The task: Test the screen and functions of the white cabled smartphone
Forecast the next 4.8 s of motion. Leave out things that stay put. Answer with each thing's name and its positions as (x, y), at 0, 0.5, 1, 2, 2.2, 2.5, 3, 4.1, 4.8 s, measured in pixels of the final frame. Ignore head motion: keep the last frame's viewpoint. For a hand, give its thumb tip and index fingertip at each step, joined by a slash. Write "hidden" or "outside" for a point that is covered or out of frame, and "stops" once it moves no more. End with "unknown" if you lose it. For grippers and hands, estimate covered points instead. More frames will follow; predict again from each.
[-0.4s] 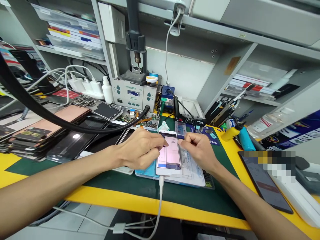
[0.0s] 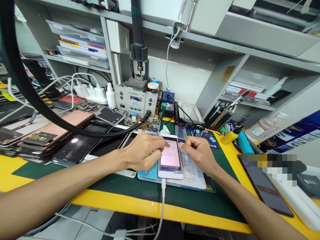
left hand: (159, 149)/(163, 154) (157, 169)/(158, 174) (158, 165)/(157, 171) (159, 164)/(158, 170) (159, 163)/(158, 169) (159, 163)/(159, 169) (160, 151)/(167, 151) (161, 170)/(172, 173) (162, 167)/(175, 167)
right hand: (181, 143)/(195, 151) (180, 143)/(194, 152) (172, 141)/(166, 128) (177, 140)/(168, 132) (180, 141)/(169, 134) (180, 142)/(170, 134) (180, 147)/(186, 157) (178, 154)/(187, 163) (178, 155)/(186, 164)

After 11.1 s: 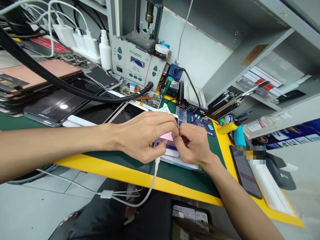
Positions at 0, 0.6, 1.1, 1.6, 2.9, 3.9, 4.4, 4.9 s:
left hand: (162, 141)/(176, 140) (162, 141)/(176, 139) (163, 141)/(176, 139) (161, 141)/(176, 139) (164, 141)/(174, 140) (164, 142)/(170, 142) (164, 142)/(171, 142) (164, 142)/(173, 143)

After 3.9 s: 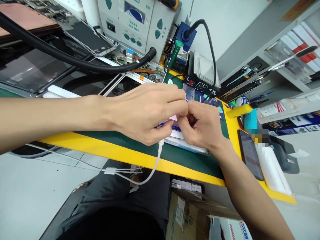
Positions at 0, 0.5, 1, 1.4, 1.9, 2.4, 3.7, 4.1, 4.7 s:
left hand: (170, 121)/(176, 122) (169, 121)/(177, 122) (170, 121)/(180, 123) (170, 122)/(179, 122) (171, 122)/(177, 122) (169, 122)/(177, 120) (175, 122)/(178, 113) (173, 119)/(176, 117) (173, 121)/(182, 120)

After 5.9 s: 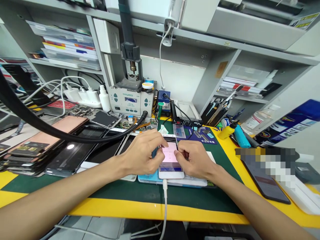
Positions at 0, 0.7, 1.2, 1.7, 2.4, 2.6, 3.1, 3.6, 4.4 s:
white smartphone with charging cable: (170, 156) (170, 157) (165, 146) (167, 137) (166, 135) (170, 137) (175, 144) (173, 144) (174, 146)
left hand: (160, 150)/(166, 150) (161, 134)/(163, 136) (154, 119)/(159, 121) (160, 127)/(169, 128) (165, 133)/(171, 131) (165, 133)/(177, 131) (167, 134)/(186, 139) (166, 136)/(183, 140) (166, 137)/(184, 144)
right hand: (178, 154)/(187, 160) (175, 174)/(191, 165) (169, 172)/(185, 160) (167, 162)/(175, 150) (168, 159)/(177, 147) (186, 137)/(180, 133) (192, 145)/(174, 135) (184, 156)/(173, 137) (185, 162)/(172, 138)

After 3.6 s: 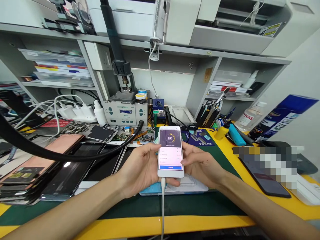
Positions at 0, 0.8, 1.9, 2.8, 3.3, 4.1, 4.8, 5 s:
white smartphone with charging cable: (170, 151) (170, 154) (170, 155) (171, 156) (172, 156) (173, 155) (172, 158) (172, 159)
left hand: (163, 145)/(180, 147) (163, 146)/(181, 150) (162, 146)/(179, 146) (167, 157)/(177, 148) (171, 163)/(177, 148) (171, 151)/(176, 144) (164, 150)/(179, 149) (165, 152)/(181, 151)
right hand: (182, 162)/(170, 145) (183, 169)/(169, 146) (175, 161)/(168, 145) (180, 156)/(168, 143) (182, 152)/(170, 144) (180, 165)/(171, 146) (182, 145)/(168, 142) (179, 143)/(167, 143)

